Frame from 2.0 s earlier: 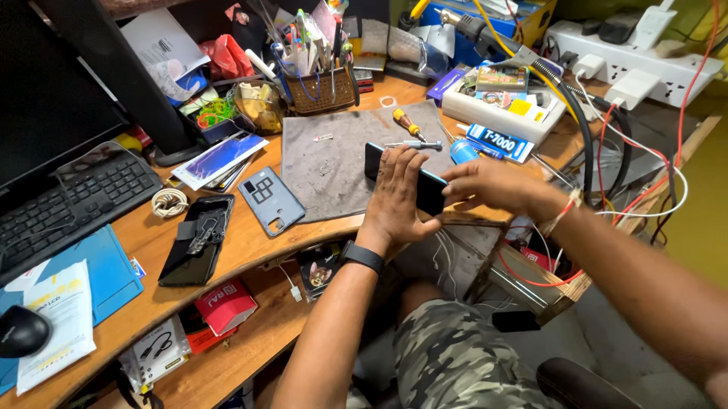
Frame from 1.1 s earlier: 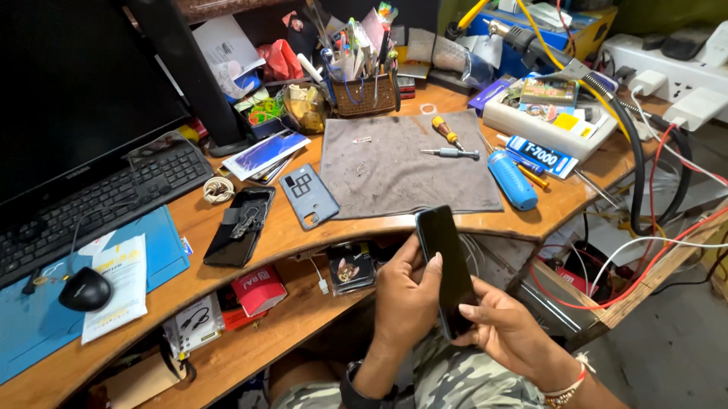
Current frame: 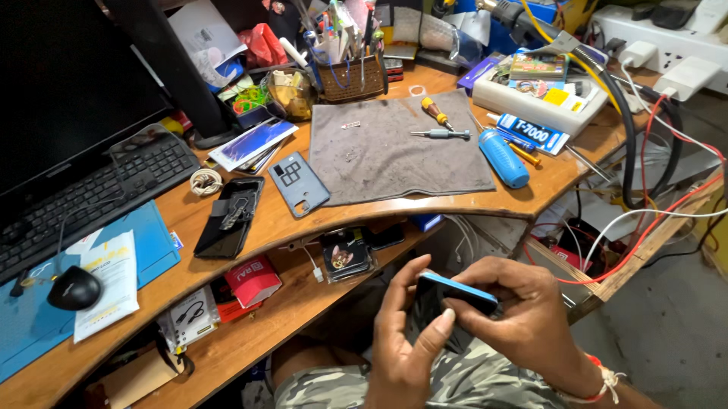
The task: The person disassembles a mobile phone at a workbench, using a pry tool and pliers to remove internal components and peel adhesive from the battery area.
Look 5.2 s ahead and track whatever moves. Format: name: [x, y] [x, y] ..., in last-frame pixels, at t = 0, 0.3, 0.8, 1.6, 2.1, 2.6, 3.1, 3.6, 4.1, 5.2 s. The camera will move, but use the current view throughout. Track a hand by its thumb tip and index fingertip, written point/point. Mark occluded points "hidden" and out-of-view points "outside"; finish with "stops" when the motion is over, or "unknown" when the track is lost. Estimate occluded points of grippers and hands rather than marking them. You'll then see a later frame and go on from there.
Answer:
blue-edged smartphone without back cover: [450, 304] [448, 307] [415, 125] [404, 165] [396, 248] [380, 256] [354, 296] [383, 198] [396, 131] [371, 148]
grey work cloth: [398, 148] [398, 148] [398, 148] [398, 148] [398, 148] [398, 148] [389, 144] [392, 138] [390, 135] [389, 132]
left hand: [446, 318]/[428, 264] [452, 305]/[434, 267] [415, 117]/[407, 100] [413, 189]/[383, 144] [402, 284]/[393, 237] [355, 275]/[340, 245] [359, 279]/[346, 267] [392, 186]/[379, 177] [397, 105]/[396, 109] [362, 129]/[369, 132]
right hand: [455, 308]/[455, 287] [450, 313]/[450, 291] [413, 126]/[418, 118] [425, 166]/[418, 156] [462, 196]/[463, 163] [412, 273]/[412, 260] [477, 190]/[474, 181] [472, 124]/[472, 120] [453, 176]/[445, 175] [435, 156]/[432, 151]

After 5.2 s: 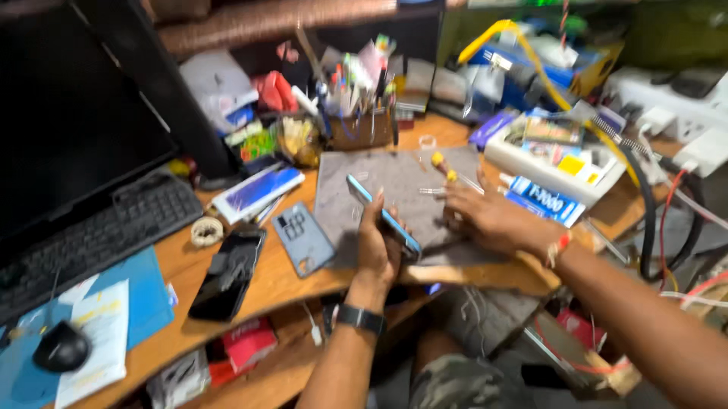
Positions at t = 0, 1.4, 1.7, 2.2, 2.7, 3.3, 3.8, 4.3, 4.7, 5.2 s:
blue-edged smartphone without back cover: [383, 218] [396, 220] [394, 220] [393, 222] [391, 222] [392, 224] [396, 224] [397, 214] [408, 217] [403, 219]
thin metal pry blade: hidden [440, 240] [438, 242] [436, 243] [434, 245] [430, 252] [444, 251] [444, 251] [444, 251] hidden
left hand: [375, 199]/[382, 201] [414, 209]/[387, 201] [411, 212]/[390, 206] [410, 214]/[386, 206] [409, 216]/[386, 206] [412, 219]/[390, 206] [415, 220]/[394, 204] [411, 207]/[369, 194] [416, 223]/[378, 187] [416, 244]/[375, 191]
right hand: [451, 230]/[447, 225] [445, 245]/[441, 238] [442, 249]/[440, 240] [440, 251]/[438, 242] [440, 252]/[436, 243] [435, 260]/[432, 249] [439, 252]/[430, 247] [431, 254]/[433, 230] [428, 257]/[432, 230] [434, 260]/[431, 232]

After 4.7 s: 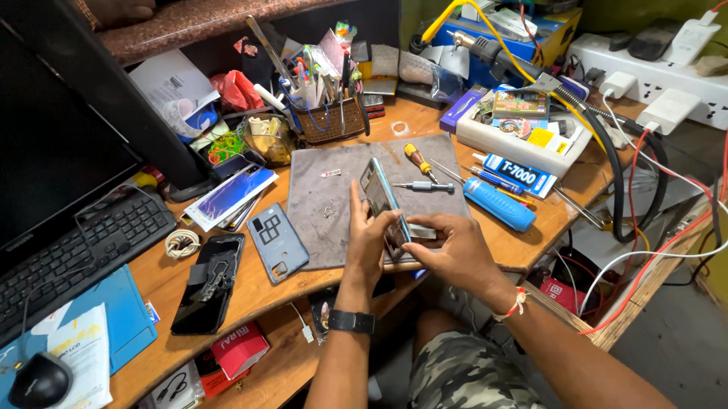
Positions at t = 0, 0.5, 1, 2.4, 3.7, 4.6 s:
left hand: [394, 213]/[353, 180] [395, 234]/[350, 184] [396, 248]/[360, 196] [384, 217]/[334, 182] [349, 183]/[349, 177] [403, 219]/[402, 198]
right hand: [408, 247]/[410, 219] [414, 249]/[409, 221] [409, 257]/[404, 229] [401, 246]/[400, 220] [404, 240]/[403, 217] [423, 226]/[424, 203]

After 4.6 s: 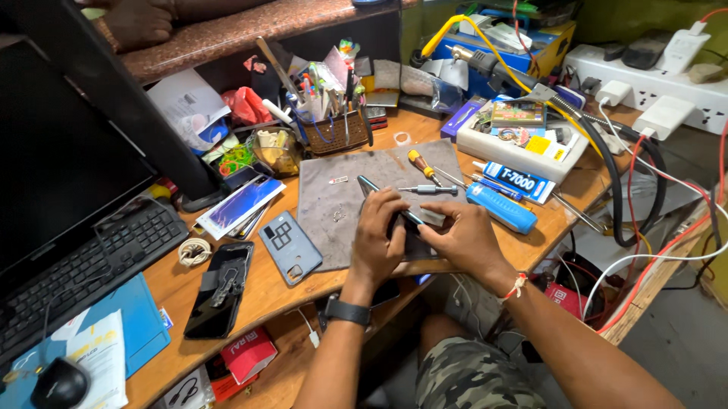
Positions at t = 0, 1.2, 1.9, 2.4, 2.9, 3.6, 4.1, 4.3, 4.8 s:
blue-edged smartphone without back cover: [392, 204] [397, 207] [398, 209] [400, 209] [419, 204] [408, 173] [403, 183] [408, 188] [407, 191]
left hand: [404, 221]/[402, 201] [417, 230]/[417, 201] [414, 224]/[413, 205] [419, 224]/[414, 205] [434, 225]/[435, 204] [407, 181]/[394, 184] [410, 189]/[400, 190] [416, 190]/[407, 191] [423, 201]/[405, 185]
right hand: [423, 228]/[424, 205] [431, 215]/[430, 203] [422, 201]/[421, 209] [428, 210]/[425, 213] [449, 238]/[439, 229] [423, 173]/[423, 154] [411, 186]/[410, 149] [416, 186]/[412, 150] [425, 185]/[416, 157]

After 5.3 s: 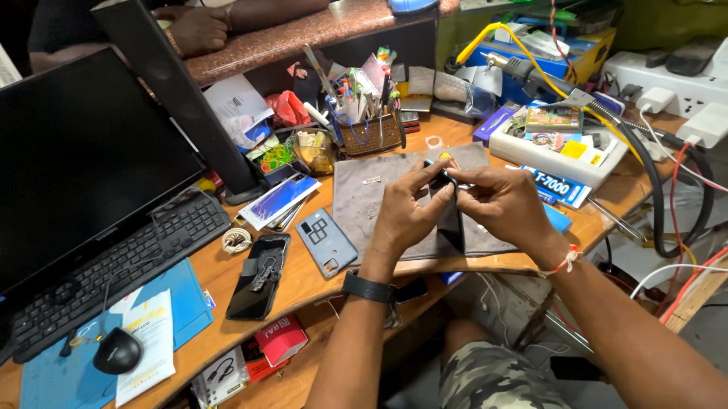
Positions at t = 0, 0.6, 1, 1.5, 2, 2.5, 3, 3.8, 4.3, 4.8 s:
blue-edged smartphone without back cover: [447, 207] [448, 210] [443, 218] [435, 213] [436, 217] [435, 217] [429, 220] [423, 227] [419, 238] [419, 239]
left hand: [449, 189]/[450, 158] [455, 197]/[456, 175] [450, 198]/[448, 180] [434, 206]/[414, 176] [429, 209]/[418, 181] [415, 195]/[417, 189] [407, 190]/[418, 194] [404, 208]/[411, 197] [392, 217]/[398, 213] [391, 221]/[405, 214]
right hand: [460, 194]/[452, 173] [461, 199]/[457, 180] [453, 202]/[449, 186] [446, 222]/[442, 204] [445, 227]/[440, 207] [444, 230]/[439, 209] [443, 238]/[437, 216] [446, 243]/[440, 224] [443, 255]/[436, 233] [438, 262]/[433, 243]

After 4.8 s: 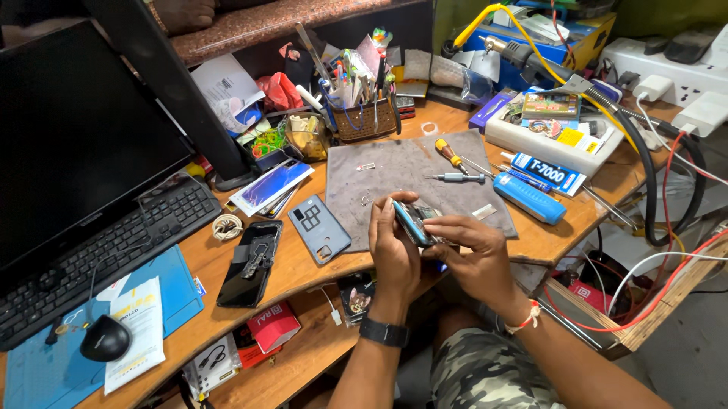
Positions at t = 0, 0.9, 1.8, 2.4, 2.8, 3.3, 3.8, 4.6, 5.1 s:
blue-edged smartphone without back cover: [415, 224] [416, 228] [427, 229] [385, 240] [372, 257] [339, 288] [354, 272] [409, 213] [412, 215]
left hand: [387, 206]/[401, 199] [392, 216]/[394, 203] [380, 220]/[385, 212] [337, 226]/[344, 217] [325, 231]/[334, 223] [294, 258]/[302, 244] [300, 243]/[309, 231] [365, 192]/[378, 187] [366, 195]/[379, 193]
right hand: [434, 248]/[429, 228] [433, 251]/[430, 229] [416, 266]/[412, 249] [454, 237]/[457, 191] [498, 222]/[493, 194] [383, 263]/[365, 233] [393, 254]/[382, 211] [416, 236]/[402, 191] [398, 213]/[389, 193]

